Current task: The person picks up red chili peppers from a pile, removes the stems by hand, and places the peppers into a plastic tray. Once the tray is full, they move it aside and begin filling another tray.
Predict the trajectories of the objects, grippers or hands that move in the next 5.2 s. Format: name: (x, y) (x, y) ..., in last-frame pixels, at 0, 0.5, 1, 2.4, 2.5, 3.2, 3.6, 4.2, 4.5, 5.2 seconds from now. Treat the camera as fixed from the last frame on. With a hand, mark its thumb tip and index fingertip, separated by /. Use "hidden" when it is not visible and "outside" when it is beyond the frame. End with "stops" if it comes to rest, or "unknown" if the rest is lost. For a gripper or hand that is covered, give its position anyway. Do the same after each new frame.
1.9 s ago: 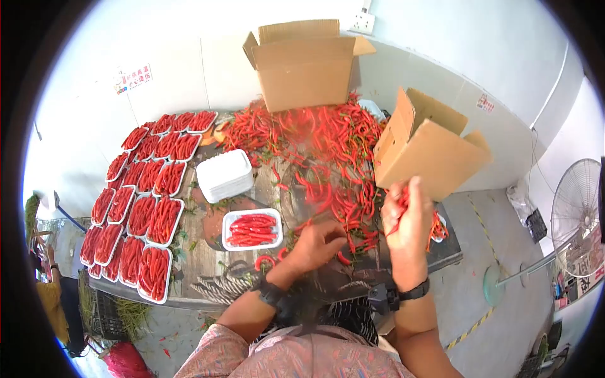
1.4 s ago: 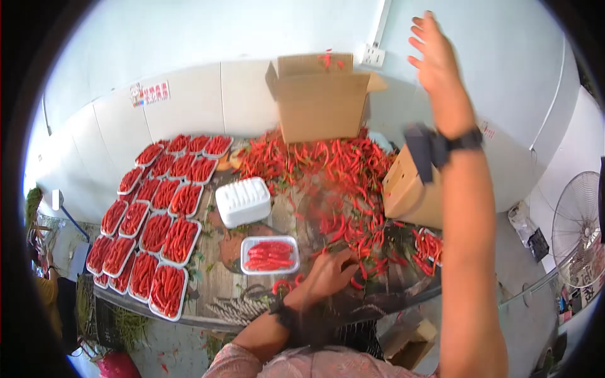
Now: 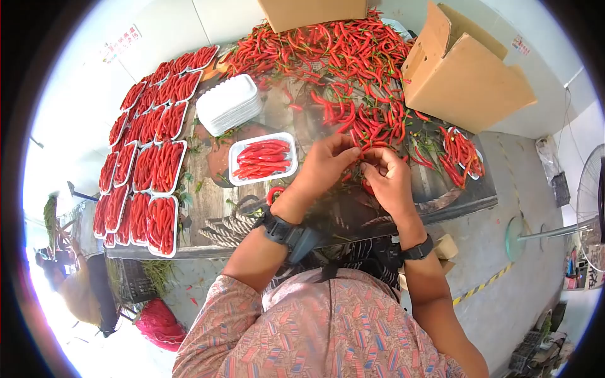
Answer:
red chili pepper: (372, 146) (368, 154) (373, 163) (543, 126) hidden hidden hidden hidden hidden hidden
short curved red chili pepper: (368, 187) (368, 187) (368, 187) (368, 187) (368, 187) (368, 187) hidden hidden hidden (385, 176)
left hand: (359, 152)/(359, 151) (365, 157)/(367, 152) (366, 160)/(375, 165) (368, 162)/(369, 168) (367, 161)/(369, 165) (366, 161)/(366, 164) (363, 161)/(363, 161) (369, 168)/(369, 158) (359, 149)/(354, 143) (363, 156)/(362, 157)
right hand: (365, 161)/(365, 157) (366, 164)/(363, 164) (380, 159)/(378, 150) (553, 144)/(558, 127) unknown

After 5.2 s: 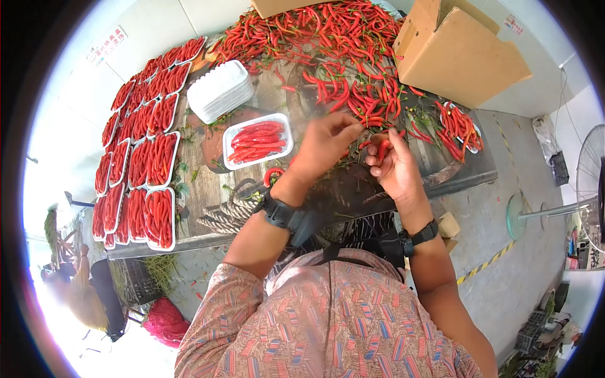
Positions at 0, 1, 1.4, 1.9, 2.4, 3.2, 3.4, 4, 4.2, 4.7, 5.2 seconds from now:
short curved red chili pepper: (383, 149) (383, 145) (385, 146) (402, 149) (393, 152) (381, 162) (381, 161) (388, 150) (390, 147) hidden hidden
red chili pepper: hidden (365, 140) (367, 141) (379, 146) (369, 144) (247, 128) (245, 128) (262, 129) hidden hidden hidden
red chili pepper: hidden hidden hidden hidden hidden (332, 140) (332, 140) (332, 140) (332, 140) (346, 139) (361, 150)
left hand: (360, 130)/(359, 132) (360, 143)/(357, 136) (362, 144)/(357, 140) (374, 160)/(371, 166) (365, 147)/(368, 138) (241, 120)/(240, 118) (233, 127)/(233, 124) (253, 124)/(255, 121) (313, 148)/(312, 142) (331, 149)/(326, 145) (345, 165)/(344, 156)
right hand: (386, 131)/(376, 138) (375, 144)/(372, 139) (374, 144)/(377, 138) (384, 147)/(386, 145) (376, 151)/(377, 147) (364, 162)/(364, 159) (364, 160)/(365, 158) (377, 146)/(370, 150) (376, 140)/(370, 141) (367, 148)/(361, 149) (378, 139)/(374, 135)

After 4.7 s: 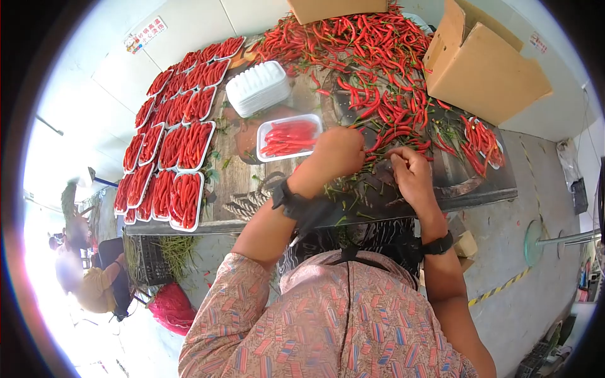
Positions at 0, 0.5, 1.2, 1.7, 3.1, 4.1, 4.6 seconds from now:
red chili pepper: (374, 145) (387, 154) (383, 148) (378, 146) (290, 127) hidden hidden
left hand: (360, 152)/(355, 148) (371, 166)/(371, 158) (375, 154)/(376, 150) (368, 147)/(367, 147) (273, 131)/(276, 125) (281, 138)/(285, 133) (283, 138)/(286, 132)
right hand: (393, 154)/(388, 155) (403, 144)/(400, 141) (395, 144)/(395, 146) (393, 152)/(397, 144) (311, 125)/(311, 119) (308, 127)/(309, 124) (309, 127)/(303, 124)

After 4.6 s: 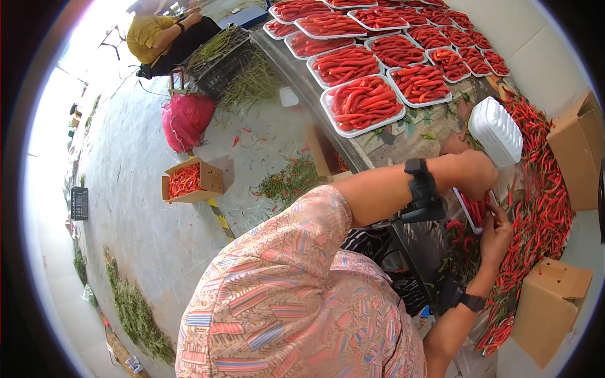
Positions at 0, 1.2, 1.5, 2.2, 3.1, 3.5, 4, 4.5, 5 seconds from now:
red chili pepper: hidden (491, 253) (512, 265) (506, 274) (525, 225) (518, 214) (510, 217) (491, 193) (491, 197)
left hand: (474, 192)/(477, 190) (501, 206)/(502, 202) (508, 262)/(505, 256) (507, 276)/(503, 273) (518, 232)/(524, 220) (513, 220)/(521, 208) (515, 209)/(511, 208) (487, 179)/(486, 176) (485, 187)/(482, 188)
right hand: (490, 213)/(489, 204) (488, 258)/(490, 258) (505, 273)/(504, 270) (494, 289)/(500, 285) (486, 279)/(485, 278) (501, 259)/(508, 256) (507, 223)/(514, 222) (495, 207)/(495, 204) (494, 208)/(491, 207)

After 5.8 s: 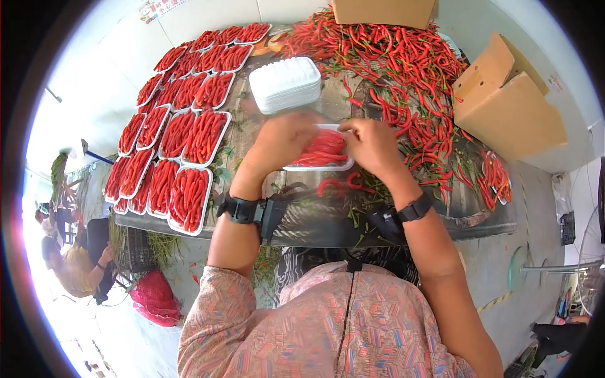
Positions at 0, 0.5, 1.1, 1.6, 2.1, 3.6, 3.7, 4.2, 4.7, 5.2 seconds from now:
red chili pepper: hidden (367, 152) (379, 158) (393, 168) (416, 173) hidden hidden hidden hidden hidden
red chili pepper: hidden hidden hidden hidden hidden hidden (405, 140) (417, 174) (410, 153) (309, 132)
left hand: (311, 135)/(318, 129) (312, 135)/(314, 129) (364, 151)/(365, 145) (382, 162)/(380, 161) (414, 175)/(416, 165) (392, 137)/(388, 132) (401, 147)/(395, 141) (417, 182)/(417, 176) (399, 170)/(407, 155) (295, 130)/(295, 125)
right hand: (345, 135)/(343, 130) (379, 153)/(378, 145) (397, 166)/(399, 162) (403, 180)/(407, 177) (421, 185)/(420, 182) (430, 178)/(419, 182) (427, 179)/(419, 181) (413, 189)/(410, 183) (398, 182)/(395, 190) (387, 188)/(389, 197)

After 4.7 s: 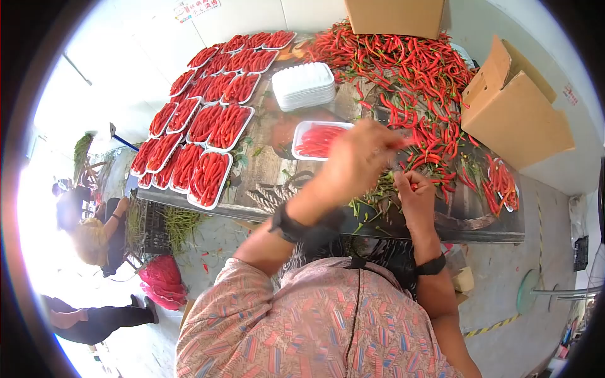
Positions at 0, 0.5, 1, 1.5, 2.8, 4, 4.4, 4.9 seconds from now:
red chili pepper: (402, 143) (320, 127) (322, 128) (326, 129) stops
dark red chili pepper: hidden hidden hidden hidden (431, 156) (393, 171) (392, 174) (366, 178)
left hand: (390, 156)/(397, 142) (307, 124)/(308, 120) (309, 128)/(311, 127) (310, 130)/(314, 126) (385, 192)/(390, 187) (395, 177)/(399, 168) (384, 179)/(389, 169) (358, 181)/(364, 171)
right hand: (398, 175)/(395, 184) (386, 179)/(389, 189) (385, 181)/(389, 191) (384, 182)/(389, 190) (437, 165)/(440, 157) (409, 179)/(409, 176) (399, 187)/(402, 182) (383, 186)/(383, 178)

